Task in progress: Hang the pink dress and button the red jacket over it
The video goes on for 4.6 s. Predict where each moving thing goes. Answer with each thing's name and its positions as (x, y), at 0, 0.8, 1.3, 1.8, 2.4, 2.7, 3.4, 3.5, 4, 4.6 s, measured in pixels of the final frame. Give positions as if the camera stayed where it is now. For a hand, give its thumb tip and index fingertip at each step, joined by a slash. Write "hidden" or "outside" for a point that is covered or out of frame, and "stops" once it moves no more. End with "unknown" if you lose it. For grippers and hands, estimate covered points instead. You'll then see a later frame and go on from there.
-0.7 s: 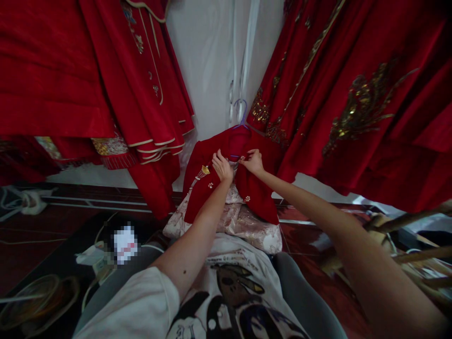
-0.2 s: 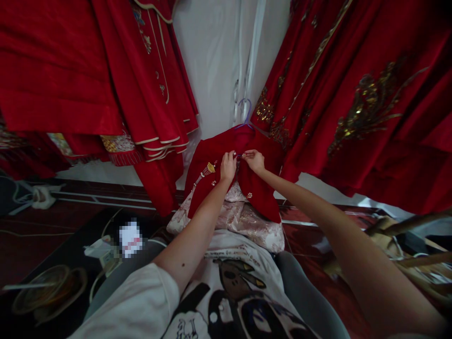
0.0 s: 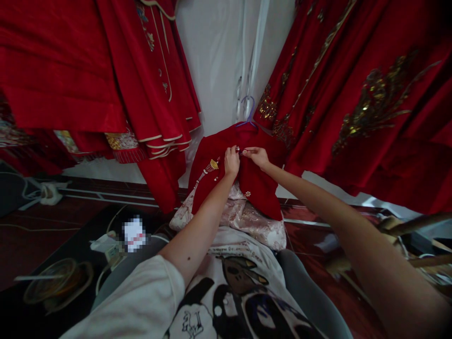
left hand: (236, 153)/(237, 147) (236, 155)/(239, 151) (243, 154)/(240, 154) (242, 156)/(241, 155) (243, 158)/(243, 158) (240, 160)/(242, 161) (243, 154)/(243, 153) (244, 153)/(243, 153) (246, 155)/(245, 154) (246, 156)/(247, 154)

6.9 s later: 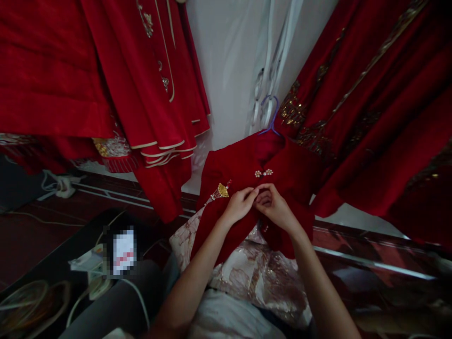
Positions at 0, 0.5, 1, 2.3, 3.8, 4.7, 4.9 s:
left hand: (257, 190)/(260, 196) (250, 198)/(252, 198) (230, 188)/(225, 184) (234, 186)/(234, 183) (226, 216)/(229, 215) stops
right hand: (252, 205)/(258, 190) (253, 200)/(258, 194) (267, 208)/(272, 196) (239, 183)/(237, 182) (241, 222)/(238, 213) (235, 212)/(231, 208) (235, 212)/(230, 209)

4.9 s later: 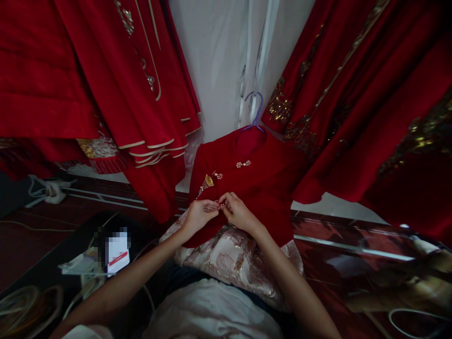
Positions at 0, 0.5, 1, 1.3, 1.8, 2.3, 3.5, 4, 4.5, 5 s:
left hand: (218, 211)/(219, 207) (218, 211)/(219, 207) (218, 207)/(220, 202) (220, 211)/(222, 207) (221, 209)/(221, 208) (222, 192)/(222, 190) (224, 172)/(225, 173) (224, 178)/(221, 176) stops
right hand: (224, 206)/(219, 203) (224, 206)/(219, 203) (249, 195)/(246, 193) (252, 196)/(249, 194) (254, 196)/(251, 194) (266, 194)/(263, 192) (274, 199)/(270, 195) stops

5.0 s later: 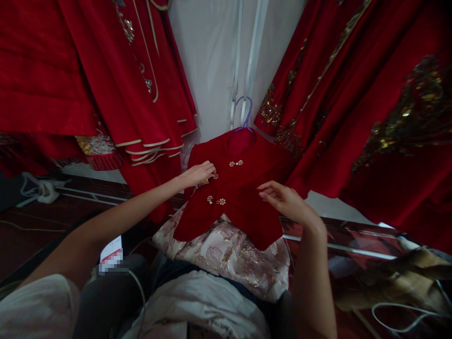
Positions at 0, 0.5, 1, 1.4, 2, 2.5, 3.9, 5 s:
red jacket: (236, 188) (237, 188) (237, 189) (236, 189) (235, 188) (223, 156) (175, 195) (175, 195)
pink brocade dress: (227, 248) (227, 248) (227, 248) (227, 248) (227, 248) (227, 248) (234, 222) (239, 226)
left hand: (215, 175)/(214, 175) (233, 166)/(235, 161) (239, 167)/(238, 162) (239, 167)/(241, 164) (232, 165)/(229, 160) (192, 154)/(190, 137) (210, 146)/(209, 150) (244, 184)/(242, 185)
right hand: (262, 194)/(259, 191) (260, 194)/(257, 192) (265, 194)/(262, 191) (261, 194)/(259, 191) (248, 177)/(248, 170) (250, 157)/(268, 152) (289, 154)/(291, 155) (315, 173)/(315, 174)

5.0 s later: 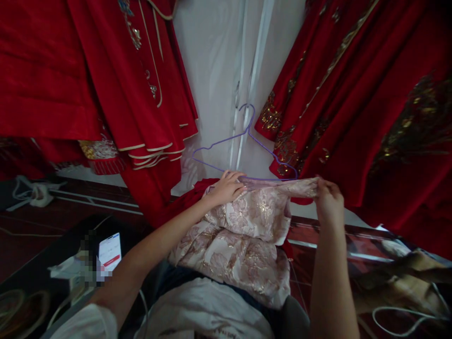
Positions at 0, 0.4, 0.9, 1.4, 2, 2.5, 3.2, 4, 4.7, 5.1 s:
red jacket: (189, 198) (189, 198) (189, 198) (189, 198) (189, 198) (189, 198) (174, 208) (178, 179) (202, 170) (206, 166)
pink brocade dress: (240, 232) (239, 235) (240, 233) (230, 233) (226, 231) (227, 231) (229, 232) (230, 229) (233, 229) (228, 228)
left hand: (246, 189)/(244, 190) (243, 192)/(243, 194) (251, 192)/(247, 193) (216, 158)/(216, 162) (183, 162)/(184, 169) (189, 154)/(192, 160) (197, 190)/(197, 189) (200, 139)/(199, 141) (223, 161)/(224, 160) (221, 157)/(220, 156)
right hand: (315, 181)/(316, 181) (323, 184)/(323, 184) (301, 155)/(299, 155) (288, 157)/(293, 166) (286, 155)/(294, 164) (284, 156)/(293, 165) (279, 159)/(287, 167) (284, 156)/(293, 165) (277, 156)/(279, 162) unknown

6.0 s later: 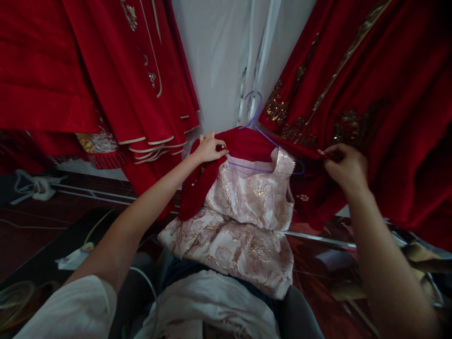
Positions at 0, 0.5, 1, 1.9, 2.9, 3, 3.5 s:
red jacket: (240, 146) (243, 156) (243, 160) (246, 175) stops
left hand: (227, 152)/(225, 149) (231, 156)/(227, 154) (231, 163)/(230, 162) (242, 171)/(242, 166) (247, 172)/(245, 170) stops
right hand: (328, 161)/(325, 153) (260, 181)/(256, 180) (266, 177)/(262, 162) (252, 166)/(250, 162) (251, 169)/(248, 160) stops

